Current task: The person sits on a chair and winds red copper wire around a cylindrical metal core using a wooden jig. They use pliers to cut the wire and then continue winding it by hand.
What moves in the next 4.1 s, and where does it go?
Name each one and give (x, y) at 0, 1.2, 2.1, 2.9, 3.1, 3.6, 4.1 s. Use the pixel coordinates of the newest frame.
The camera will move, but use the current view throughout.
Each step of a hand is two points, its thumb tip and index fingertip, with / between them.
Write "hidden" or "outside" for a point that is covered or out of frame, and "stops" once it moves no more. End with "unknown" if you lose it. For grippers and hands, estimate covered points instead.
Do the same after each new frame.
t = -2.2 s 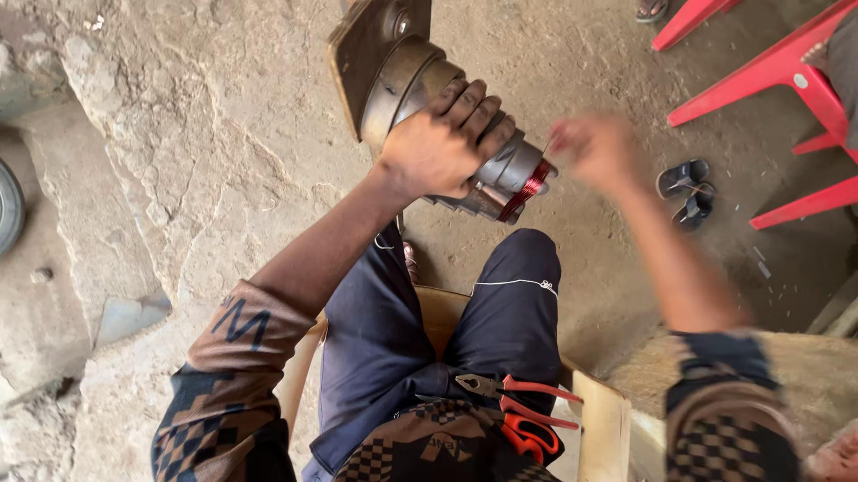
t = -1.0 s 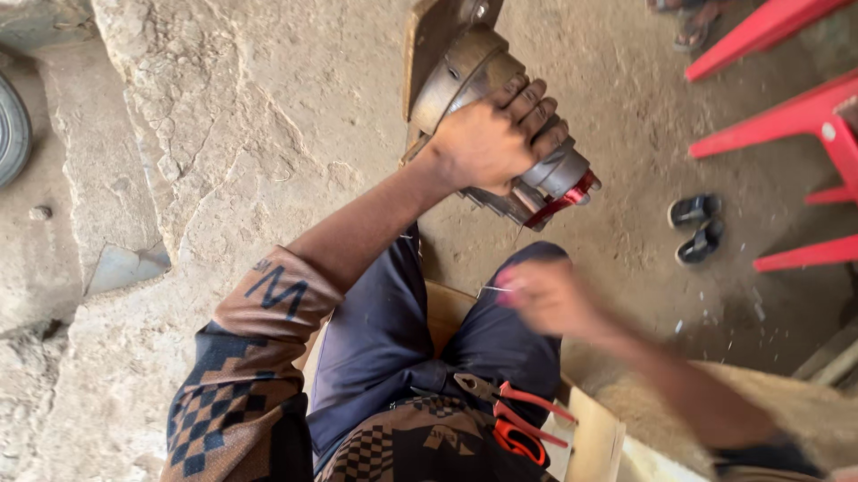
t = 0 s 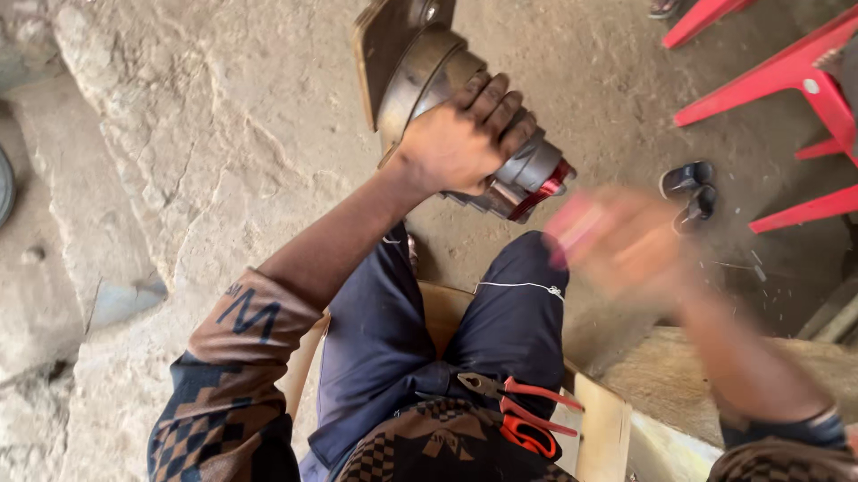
small pink cloth pad: (574, 228) (488, 259) (512, 226) (505, 255) (538, 224) (580, 176) (625, 124)
red copper wire coil: (546, 189) (547, 183) (554, 189) (562, 195) (577, 184) (557, 192) (562, 194)
left hand: (489, 170)/(522, 118) (490, 164)/(527, 109) (502, 167)/(538, 116) (509, 170)/(546, 126) (519, 200)/(544, 124) (522, 207)/(531, 123) (533, 199)/(529, 133)
right hand: (578, 234)/(577, 238) (483, 248)/(488, 246) (519, 209)/(518, 210) (501, 241)/(502, 241) (544, 229)/(539, 236) (569, 164)/(560, 147) (633, 144)/(625, 141)

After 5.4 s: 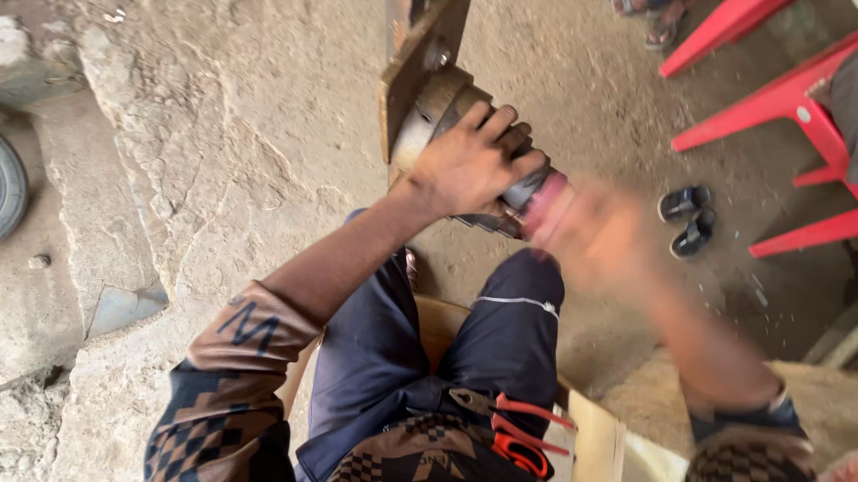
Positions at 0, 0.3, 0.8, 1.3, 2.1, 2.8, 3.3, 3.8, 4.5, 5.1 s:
small pink cloth pad: (547, 214) (462, 304) (555, 203) (563, 160) (590, 152) (479, 292) (597, 180) (577, 168) (602, 184) (475, 279)
red copper wire coil: (547, 194) (552, 212) (541, 218) (551, 219) (547, 210) (547, 206) (548, 213) (559, 209) stops
left hand: (497, 216)/(528, 158) (500, 216)/(529, 156) (499, 218)/(533, 162) (500, 221)/(535, 164) (492, 218)/(526, 157) (493, 217)/(531, 154) (499, 224)/(537, 163) (503, 214)/(546, 156) stops
right hand: (565, 215)/(552, 216) (491, 268)/(489, 267) (542, 232)/(539, 233) (546, 197)/(543, 190) (593, 173)/(585, 177) (495, 285)/(497, 284) (544, 215)/(547, 202) (546, 196)/(544, 194) (572, 216)/(571, 215) (500, 263)/(496, 257)

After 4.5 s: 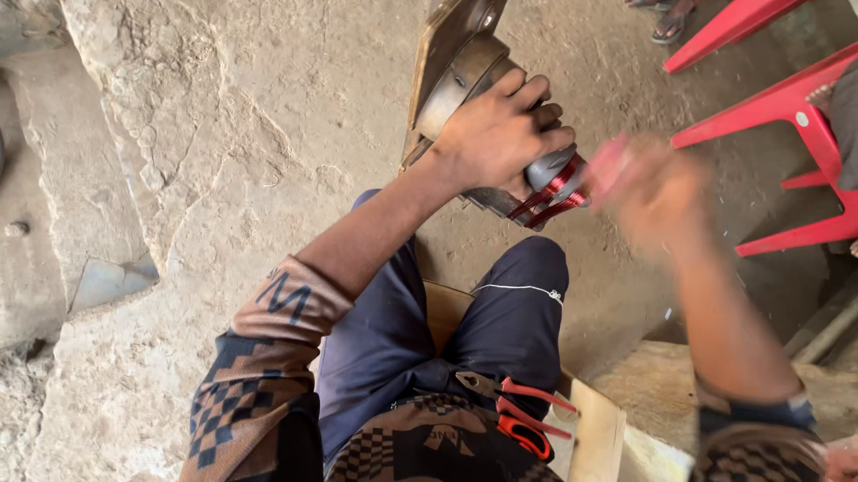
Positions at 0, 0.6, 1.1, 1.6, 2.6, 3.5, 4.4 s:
small pink cloth pad: (606, 167) (476, 261) (497, 255) (570, 182) hidden (487, 239) (462, 274)
red copper wire coil: (560, 189) (561, 187) (554, 185) (546, 177) (549, 178) (557, 185) (547, 186)
left hand: (514, 196)/(556, 137) (513, 193)/(555, 134) (509, 192)/(553, 130) (505, 187)/(541, 123) (508, 193)/(542, 126) (512, 192)/(549, 133) (505, 192)/(543, 129)
right hand: (575, 200)/(574, 199) (502, 246)/(497, 240) (518, 238)/(515, 237) (546, 207)/(537, 202) (524, 200)/(525, 198) (494, 233)/(489, 215) (483, 257)/(481, 255)

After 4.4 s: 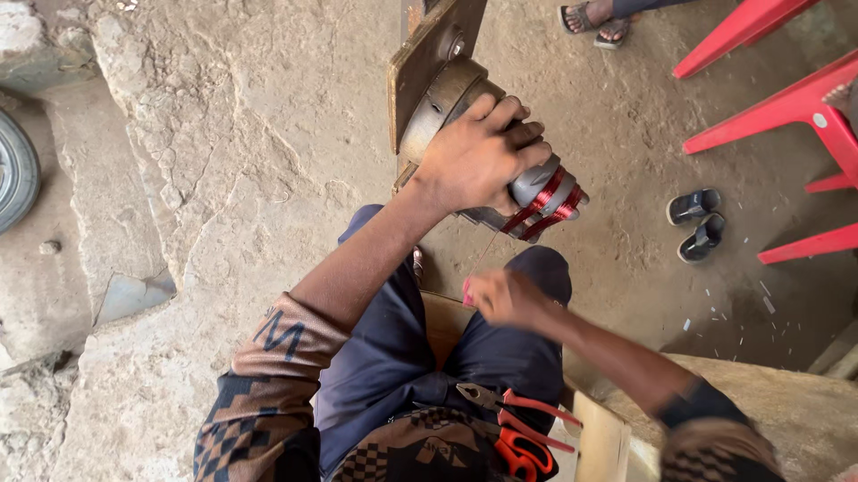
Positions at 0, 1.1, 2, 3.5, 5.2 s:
small pink cloth pad: (469, 292) (575, 163) hidden (582, 170) (574, 178)
red copper wire coil: (551, 204) (544, 213) (542, 207) (539, 204) (532, 206)
left hand: (504, 213)/(537, 151) (496, 218)/(534, 162) (496, 214)/(532, 154) (495, 207)/(526, 152) (490, 212)/(520, 150)
right hand: (489, 275)/(487, 273) (556, 201)/(548, 195) (530, 215)/(528, 209) (571, 189)/(562, 195) (567, 197)/(557, 198)

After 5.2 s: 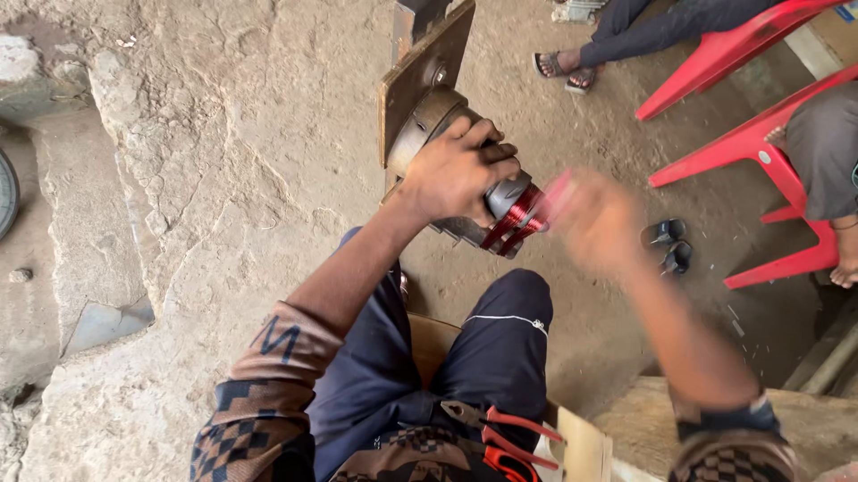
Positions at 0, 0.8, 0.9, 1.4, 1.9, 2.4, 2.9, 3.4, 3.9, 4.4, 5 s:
small pink cloth pad: (556, 197) (475, 286) (564, 178) (581, 152) hidden hidden hidden (482, 260) (482, 260) (516, 300) (567, 297)
red copper wire coil: (520, 218) (519, 202) (517, 208) (525, 220) (534, 208) (527, 227) (569, 212) (520, 322) (520, 322) (520, 322) (547, 239)
left hand: (480, 228)/(508, 172) (485, 210)/(506, 158) (482, 217)/(506, 164) (488, 224)/(521, 173) (492, 224)/(528, 158) (502, 249)/(520, 184) (504, 246)/(522, 185) (507, 239)/(522, 172) (516, 345)/(487, 265) (501, 347)/(489, 268) (488, 262)/(508, 197)
right hand: (549, 218)/(540, 219) (479, 297)/(475, 295) (575, 193)/(562, 203) (566, 175)/(562, 176) (501, 236)/(502, 229) (503, 196)/(501, 189) (716, 142)/(699, 144) (525, 259)/(527, 257) (501, 315)/(492, 300) (473, 300)/(473, 293) (554, 221)/(549, 225)

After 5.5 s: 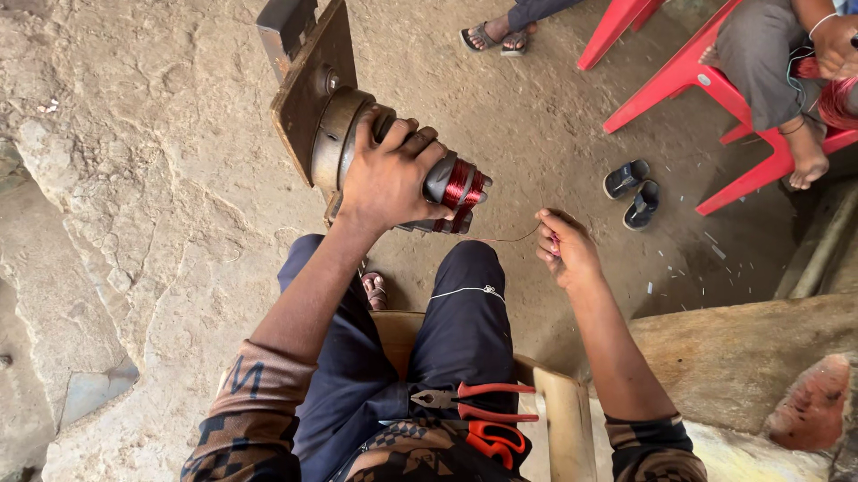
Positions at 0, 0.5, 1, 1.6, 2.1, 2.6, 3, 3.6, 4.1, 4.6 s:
small pink cloth pad: (554, 244) (523, 207) (490, 167) (503, 167) (546, 190) (555, 140) (472, 150) (488, 177) (527, 94) (443, 136)
red copper wire coil: (463, 187) (463, 182) (461, 186) (457, 188) (470, 189) (468, 189) (468, 193) (458, 193) (467, 195) (441, 202)
left hand: (446, 219)/(441, 153) (443, 210)/(437, 149) (445, 210)/(439, 147) (444, 220)/(440, 151) (447, 219)/(444, 151) (451, 216)/(447, 155) (448, 223)/(444, 155) (444, 218)/(436, 154) (447, 223)/(446, 158) (461, 221)/(440, 132)
right hand: (544, 215)/(541, 220) (550, 205)/(554, 208) (489, 183)/(472, 140) (497, 158)/(491, 156) (536, 201)/(530, 185) (561, 162)/(582, 126) (454, 178)/(454, 150) (500, 177)/(480, 173) (541, 108)/(535, 82) (474, 119)/(472, 104)

